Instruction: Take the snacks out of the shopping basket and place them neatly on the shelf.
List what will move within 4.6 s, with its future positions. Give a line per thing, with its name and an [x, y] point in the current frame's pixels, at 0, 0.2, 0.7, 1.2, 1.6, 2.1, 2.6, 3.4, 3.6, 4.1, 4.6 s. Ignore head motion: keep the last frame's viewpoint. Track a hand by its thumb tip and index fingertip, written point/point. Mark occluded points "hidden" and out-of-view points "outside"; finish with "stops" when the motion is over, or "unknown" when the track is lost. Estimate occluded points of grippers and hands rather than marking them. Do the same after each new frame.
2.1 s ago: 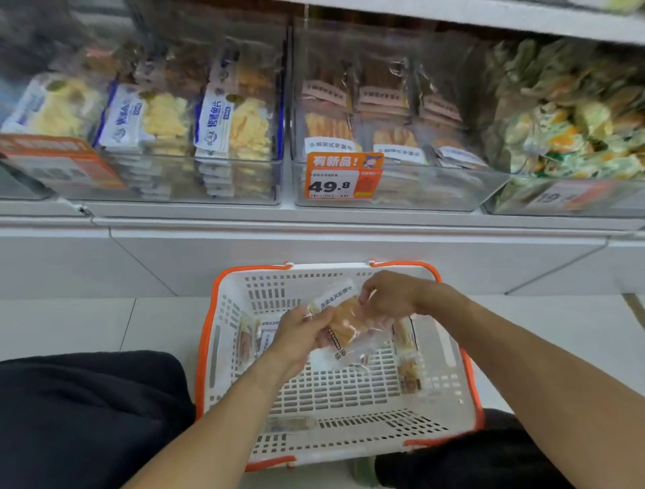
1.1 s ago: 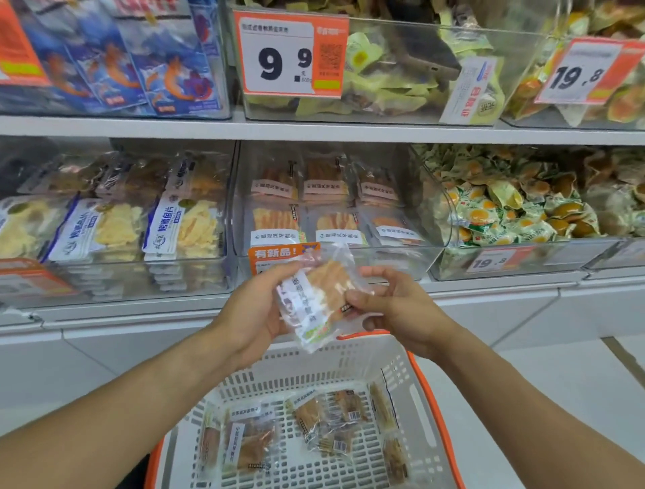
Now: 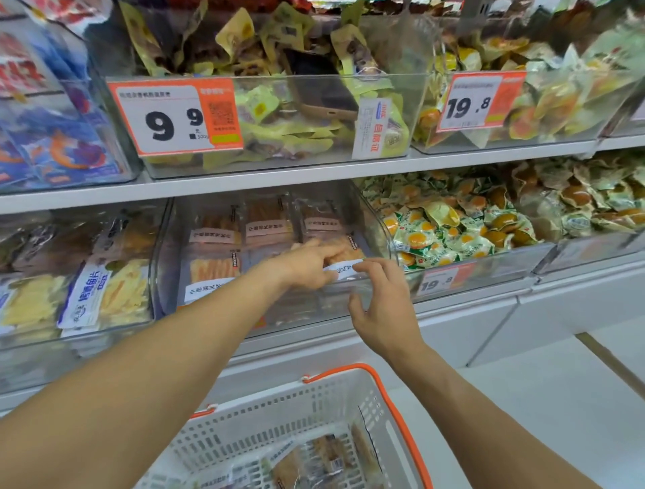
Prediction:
clear snack packet with white label: outside outside outside hidden hidden hidden outside [267, 344] [268, 294] [282, 262] [285, 262]
left hand: [344, 276]/[346, 242] [339, 276]/[341, 248] [314, 299]/[317, 285] outside/[290, 481] outside/[307, 484] outside outside [219, 341]/[233, 334] [227, 328]/[226, 318] [280, 310]/[280, 279] [278, 309]/[280, 287]
right hand: [355, 296]/[355, 269] [353, 296]/[354, 270] [371, 301]/[367, 294] [335, 483]/[336, 455] outside outside [316, 485]/[309, 481] [286, 351]/[291, 331] [280, 322]/[294, 285] [286, 276]/[309, 259] [304, 283]/[308, 269]

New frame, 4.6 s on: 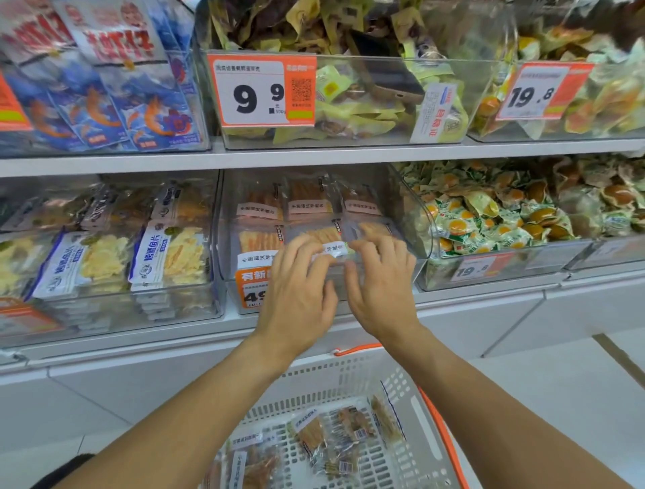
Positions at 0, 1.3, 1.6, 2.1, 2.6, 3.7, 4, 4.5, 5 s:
clear snack packet with white label: [356, 423] [330, 451] [315, 466] [300, 376] [296, 293] [257, 247] stops
clear snack packet with white label: [342, 460] [342, 460] [342, 460] [342, 460] [342, 460] [342, 460] [342, 460] [342, 460] [322, 475]
left hand: [328, 281]/[330, 261] [329, 448]/[323, 452] [318, 453]/[315, 461] [285, 403]/[277, 398] [275, 315]/[263, 321] [252, 284]/[254, 250] [250, 284]/[252, 259] [285, 341]/[286, 340] outside
right hand: [352, 260]/[355, 248] [334, 467]/[334, 441] [312, 474]/[315, 469] [323, 389]/[328, 383] [321, 338]/[326, 323] [290, 234]/[297, 265] [313, 232]/[310, 254] [318, 353]/[325, 355] outside/[338, 456]

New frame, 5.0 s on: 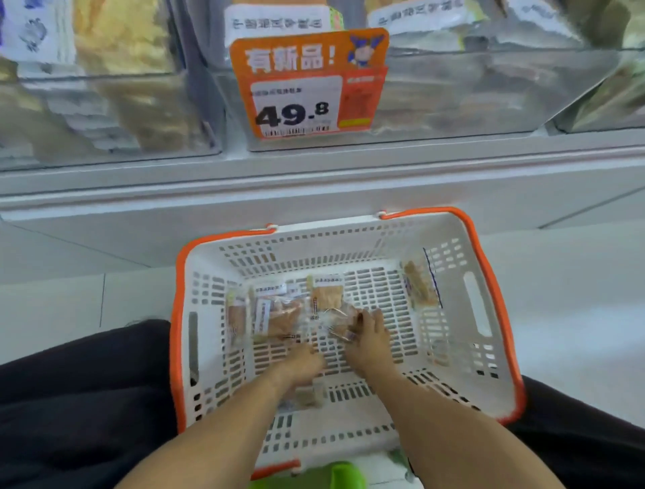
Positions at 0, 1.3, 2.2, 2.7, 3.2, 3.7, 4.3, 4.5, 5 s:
clear snack packet with white label: [345, 324] [387, 258] [402, 91] outside hidden hidden outside stops
left hand: [321, 363]/[322, 364] [377, 243]/[390, 243] [390, 155]/[377, 147] [315, 37]/outside [250, 50]/outside [247, 39]/outside [284, 164]/[284, 164] [275, 290]/[277, 298] [271, 341]/[275, 334]
right hand: [345, 348]/[364, 313] [413, 270]/[420, 237] [435, 164]/[451, 140] [477, 22]/outside outside outside [380, 178]/[372, 191] [322, 294]/[320, 291] [282, 325]/[303, 318]

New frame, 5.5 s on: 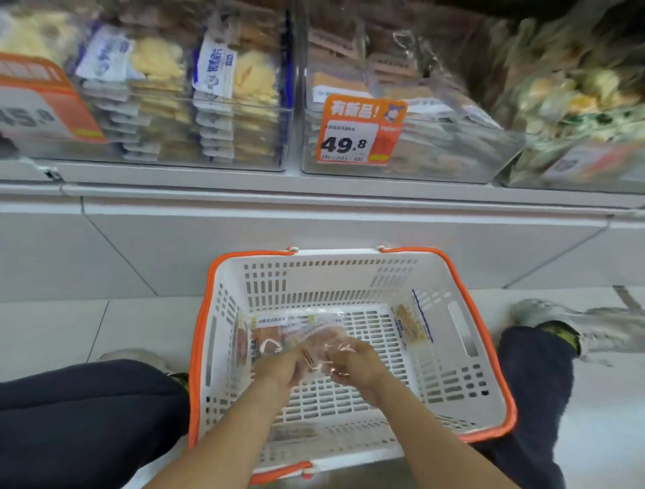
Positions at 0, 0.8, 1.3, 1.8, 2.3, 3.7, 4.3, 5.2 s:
clear snack packet with white label: [319, 348] [383, 365] [432, 199] [496, 52] [452, 52] hidden hidden [458, 63]
clear snack packet with white label: hidden hidden hidden hidden hidden [285, 329] [296, 325] [422, 279]
left hand: [307, 362]/[295, 355] [377, 347]/[358, 369] [415, 217]/[420, 249] [362, 131]/[374, 103] [357, 144]/[369, 118] [278, 379]/[276, 337] [300, 340]/[290, 312] [402, 305]/[397, 297]
right hand: [331, 358]/[324, 352] [382, 340]/[384, 319] [435, 248]/[424, 252] [523, 80]/[509, 84] [445, 75]/[453, 83] [312, 374]/[319, 343] [312, 335]/[311, 334] [445, 303]/[444, 284]

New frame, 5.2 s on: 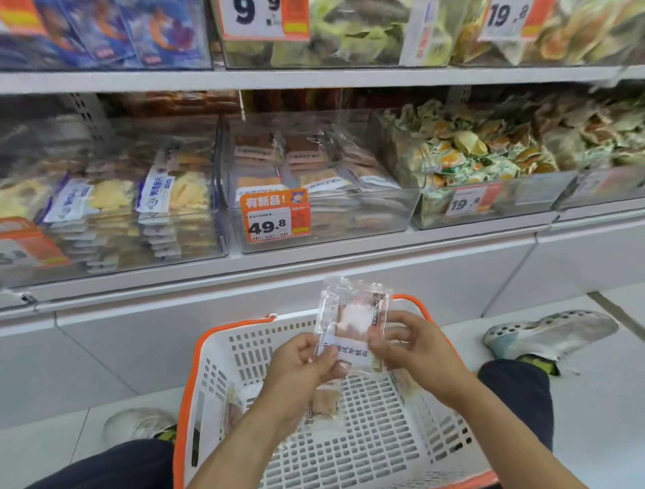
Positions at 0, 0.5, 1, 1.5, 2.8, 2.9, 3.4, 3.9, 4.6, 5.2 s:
clear snack packet with white label: [353, 323] [396, 180] [368, 162] [363, 172] [376, 176] stops
clear snack packet with white label: [282, 395] [282, 395] [282, 395] [282, 395] [282, 395] [281, 396] [275, 413] [292, 369] [344, 152] [321, 171]
left hand: [337, 350]/[334, 343] [333, 213]/[326, 184] [266, 214]/[278, 195] [281, 209]/[284, 174] [278, 425]/[264, 393] [283, 434]/[270, 397] [278, 415]/[272, 414] [292, 381]/[287, 370] [313, 176]/[301, 168] [292, 205]/[278, 185]
right hand: [369, 340]/[371, 323] [422, 186]/[423, 175] [386, 163]/[385, 161] [365, 180]/[349, 173] [311, 417]/[312, 384] [303, 419]/[311, 387] [281, 442]/[288, 424] [310, 376]/[316, 365] [361, 186]/[382, 146] [321, 170]/[309, 163]

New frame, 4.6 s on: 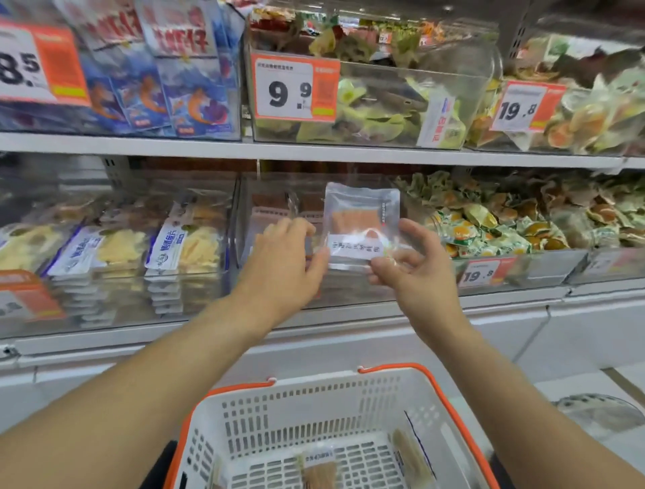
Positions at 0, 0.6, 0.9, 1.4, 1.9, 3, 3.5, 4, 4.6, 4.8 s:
clear snack packet with white label: [360, 226] [333, 237] [326, 237] [326, 237] [326, 237] [326, 237] [326, 237] [326, 237] hidden hidden
clear snack packet with white label: [319, 471] [319, 471] [319, 471] [319, 471] [319, 471] [319, 471] [306, 486] [315, 477] [336, 274] [338, 236]
left hand: [328, 248]/[316, 237] [303, 271]/[290, 248] [300, 268]/[290, 245] [298, 262]/[289, 235] [299, 261]/[290, 238] outside outside [301, 473]/[296, 464] [332, 300]/[329, 279] [313, 245]/[293, 234]
right hand: [375, 260]/[397, 224] [334, 237]/[321, 229] [324, 238]/[316, 237] [339, 217]/[344, 206] [339, 214]/[345, 207] outside/[340, 466] outside [337, 463]/[329, 455] [343, 316]/[357, 296] [345, 275]/[352, 260]

